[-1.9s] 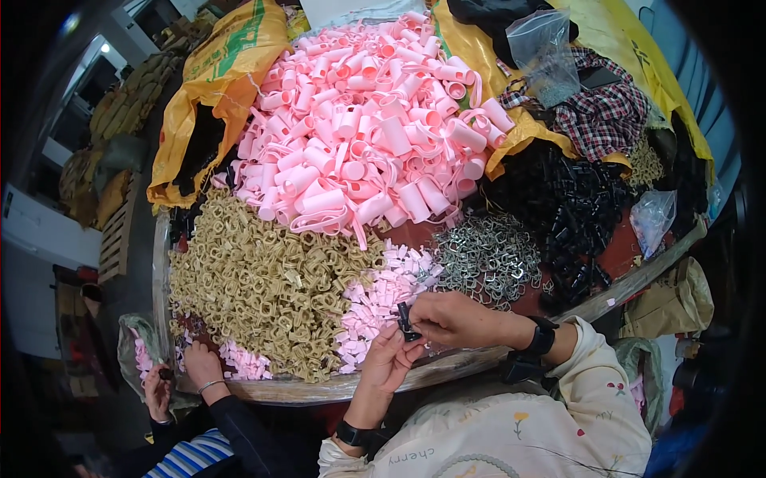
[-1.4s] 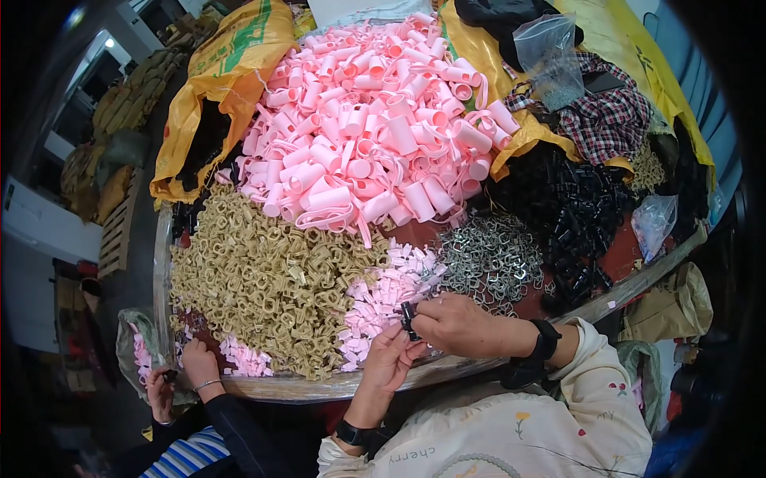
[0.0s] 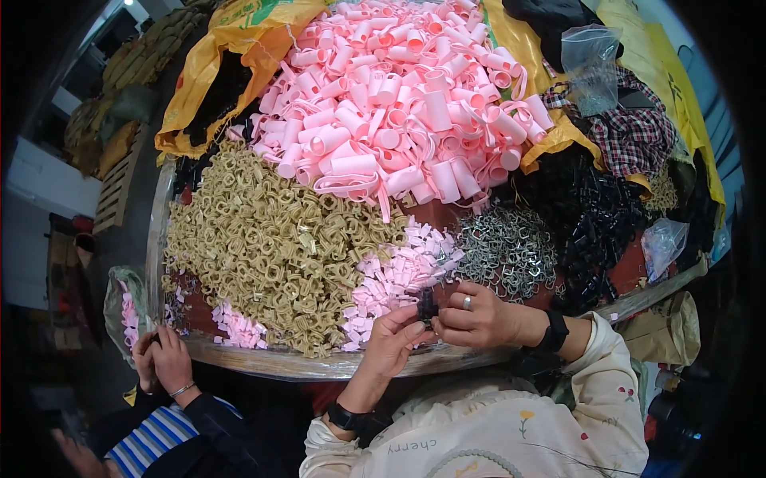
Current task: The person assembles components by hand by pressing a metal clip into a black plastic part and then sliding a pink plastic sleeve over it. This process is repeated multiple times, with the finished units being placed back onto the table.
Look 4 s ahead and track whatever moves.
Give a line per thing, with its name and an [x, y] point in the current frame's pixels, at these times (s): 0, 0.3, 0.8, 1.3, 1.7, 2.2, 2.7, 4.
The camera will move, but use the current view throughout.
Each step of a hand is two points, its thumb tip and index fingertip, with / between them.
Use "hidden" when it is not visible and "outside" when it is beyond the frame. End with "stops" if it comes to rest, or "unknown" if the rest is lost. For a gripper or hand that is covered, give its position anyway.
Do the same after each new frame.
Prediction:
black plastic part: [427, 306] [427, 306] [435, 310] [395, 298] [373, 289] [399, 292] [410, 296] [383, 283]
tan plastic ring piece: hidden hidden hidden hidden [393, 252] [419, 289] [413, 303] [388, 294]
left hand: [417, 324]/[425, 306] [419, 323]/[427, 308] [423, 323]/[431, 312] [387, 312]/[398, 302] [369, 302]/[379, 291] [393, 306]/[401, 294] [399, 312]/[410, 298] [388, 297]/[385, 284]
right hand: [446, 327]/[445, 325] [447, 332]/[445, 326] [447, 331]/[447, 326] [417, 299]/[419, 291] [397, 261]/[405, 260] [428, 279]/[423, 282] [423, 294]/[418, 297] [433, 283]/[437, 278]

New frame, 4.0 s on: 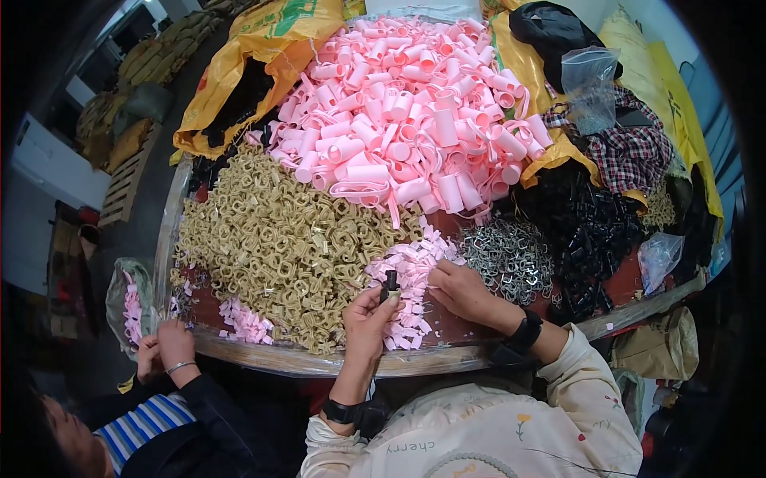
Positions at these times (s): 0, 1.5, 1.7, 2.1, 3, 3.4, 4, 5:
black plastic part: [389, 286] [428, 292] [426, 290] [420, 289] [432, 316] hidden hidden hidden
tan plastic ring piece: [393, 296] [421, 302] [420, 299] [412, 298] hidden hidden hidden hidden
pink plastic sleeve: [450, 192] [448, 192] [449, 191] [503, 229] [447, 317] [491, 345] hidden hidden
black plastic part: hidden hidden hidden hidden hidden hidden [563, 298] [417, 304]
left hand: [393, 299]/[391, 288] [421, 304]/[425, 297] [419, 301]/[423, 293] [408, 296]/[413, 285] [435, 317]/[437, 300] [467, 327]/[462, 291] [550, 324]/[564, 308] [420, 309]/[419, 282]
right hand: [436, 289]/[439, 284] [442, 221]/[453, 195] [452, 209]/[458, 183] [506, 227]/[499, 215] [440, 335]/[437, 307] [472, 369]/[458, 323] [613, 404]/[626, 394] [571, 466]/[555, 473]

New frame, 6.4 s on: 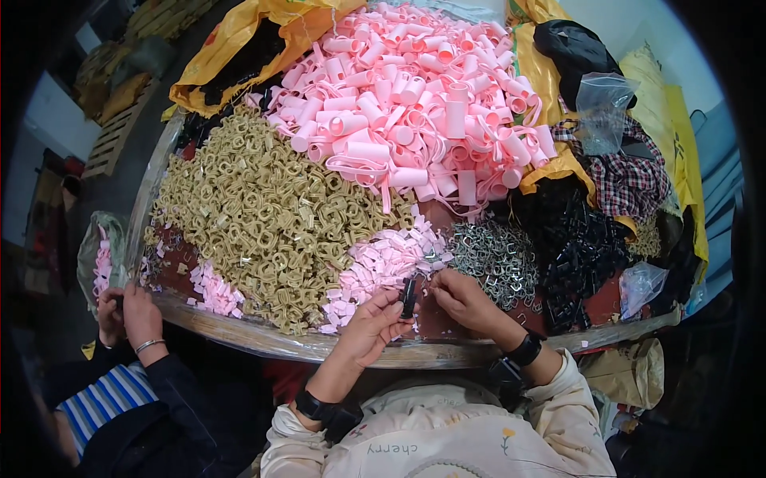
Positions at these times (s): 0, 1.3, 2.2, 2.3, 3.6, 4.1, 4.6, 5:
black plastic part: [408, 299] [421, 306] [417, 300] [417, 298] [422, 296] [428, 299] [422, 292] [424, 289]
metal clip: hidden hidden hidden hidden hidden hidden [482, 280] [456, 293]
left hand: [399, 306]/[408, 289] [409, 308]/[420, 300] [405, 304]/[416, 294] [404, 304]/[416, 294] [410, 306]/[420, 296] [415, 305]/[428, 301] [409, 300]/[420, 294] [412, 298]/[424, 290]
right hand: [435, 289]/[437, 288] [433, 320]/[434, 313] [430, 313]/[430, 306] [435, 311]/[435, 303] [432, 329]/[432, 299] [509, 273]/[512, 272] [488, 275]/[486, 277] [464, 283]/[452, 282]

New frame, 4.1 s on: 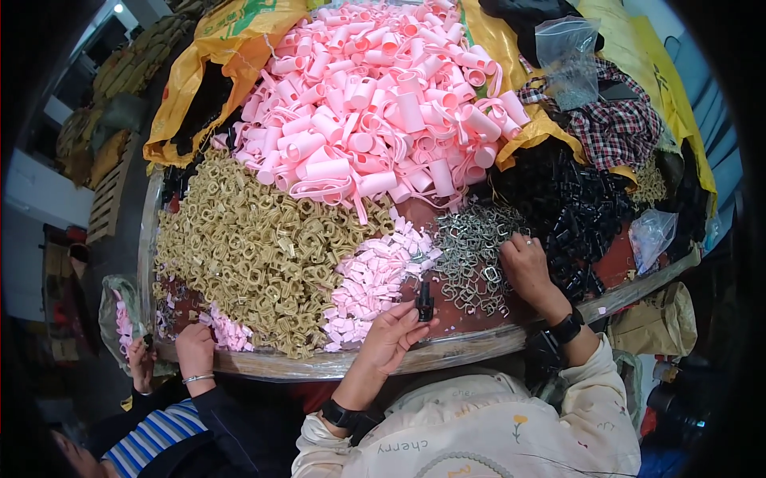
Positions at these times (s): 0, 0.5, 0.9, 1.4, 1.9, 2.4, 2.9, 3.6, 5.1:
black plastic part: [424, 301] [416, 295] [416, 292] [407, 291] [408, 292] [407, 298] [405, 301] [411, 301] [411, 306]
metal clip: hidden [477, 269] [449, 290] [430, 295] [422, 291] [421, 300] [415, 301] [416, 306] hidden
left hand: [410, 310]/[424, 302] [403, 306]/[416, 297] [405, 304]/[418, 292] [396, 304]/[412, 290] [400, 307]/[411, 291] [397, 315]/[408, 297] [393, 315]/[408, 300] [399, 315]/[412, 301] [397, 317]/[411, 306]
right hand: [506, 255]/[509, 253] [482, 263]/[481, 265] [454, 279]/[443, 280] [437, 288]/[427, 287] [429, 294]/[423, 291] [429, 303]/[430, 306] [424, 303]/[424, 300] [425, 307]/[426, 305] [429, 323]/[430, 321]

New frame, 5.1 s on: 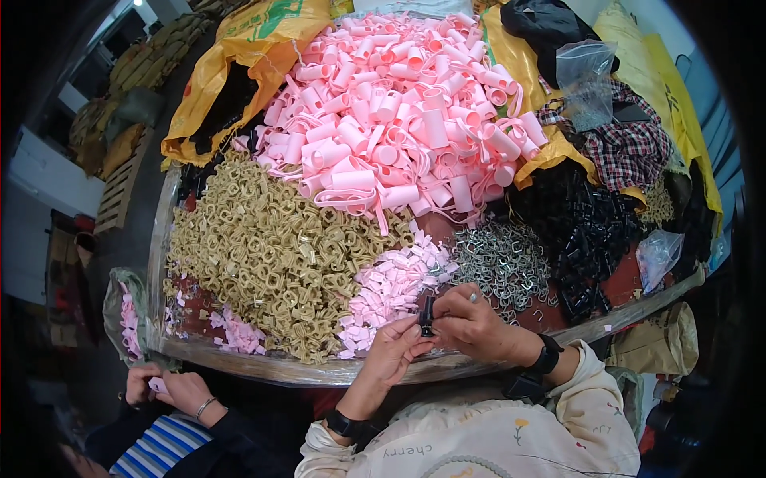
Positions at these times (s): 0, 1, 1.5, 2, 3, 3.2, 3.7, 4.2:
black plastic part: [427, 317] [401, 319] [342, 308] [387, 299] [401, 300] [411, 295] [414, 299] [415, 303]
tan plastic ring piece: hidden hidden [364, 285] [402, 295] [414, 304] [425, 303] [428, 303] [419, 312]
left hand: [413, 327]/[427, 317] [391, 331]/[403, 319] [345, 320]/[348, 306] [381, 312]/[387, 298] [395, 315]/[401, 300] [408, 311]/[414, 296] [413, 315]/[418, 299] [408, 320]/[414, 304]
right hand: [444, 334]/[446, 332] [421, 312]/[413, 298] [375, 292]/[369, 282] [408, 301]/[404, 292] [420, 295]/[419, 293] [435, 301]/[430, 294] [442, 299]/[444, 296] [428, 307]/[429, 301]

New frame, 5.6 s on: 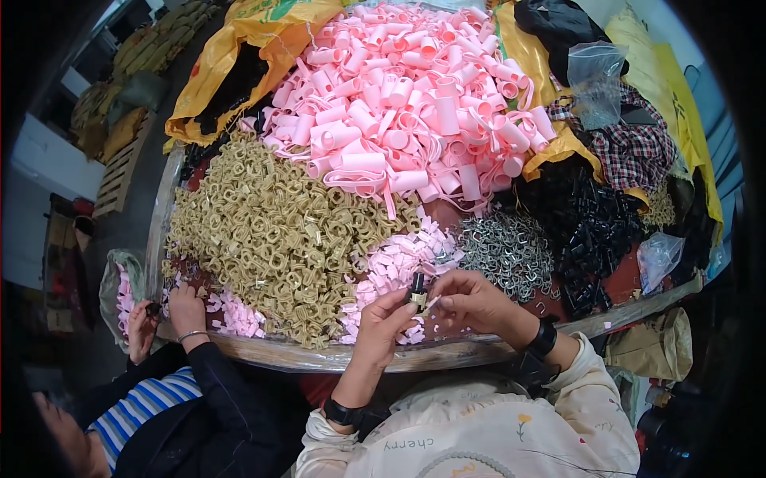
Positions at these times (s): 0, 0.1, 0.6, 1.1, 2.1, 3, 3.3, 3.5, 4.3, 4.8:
black plastic part: [416, 287] [422, 287] [425, 286] [439, 288] [435, 283] [453, 308] hidden hidden hidden hidden
pink plastic sleeve: [408, 180] [408, 180] [408, 180] [408, 180] [452, 277] [466, 309] [529, 325] [628, 345] hidden hidden
left hand: [413, 307]/[412, 291] [414, 307]/[415, 291] [414, 306]/[420, 292] [421, 305]/[433, 299] [412, 288]/[417, 273] [446, 308]/[442, 276] [485, 313]/[483, 281] [500, 301]/[494, 270] [554, 261]/[556, 254] [535, 240]/[537, 226]
right hand: [441, 299]/[435, 297] [441, 304]/[434, 300] [436, 302]/[434, 292] [437, 306]/[437, 293] [471, 288]/[462, 258] [464, 334]/[446, 283] [523, 345]/[514, 307] [619, 346]/[624, 337] [575, 315]/[582, 303] [547, 295]/[549, 287]

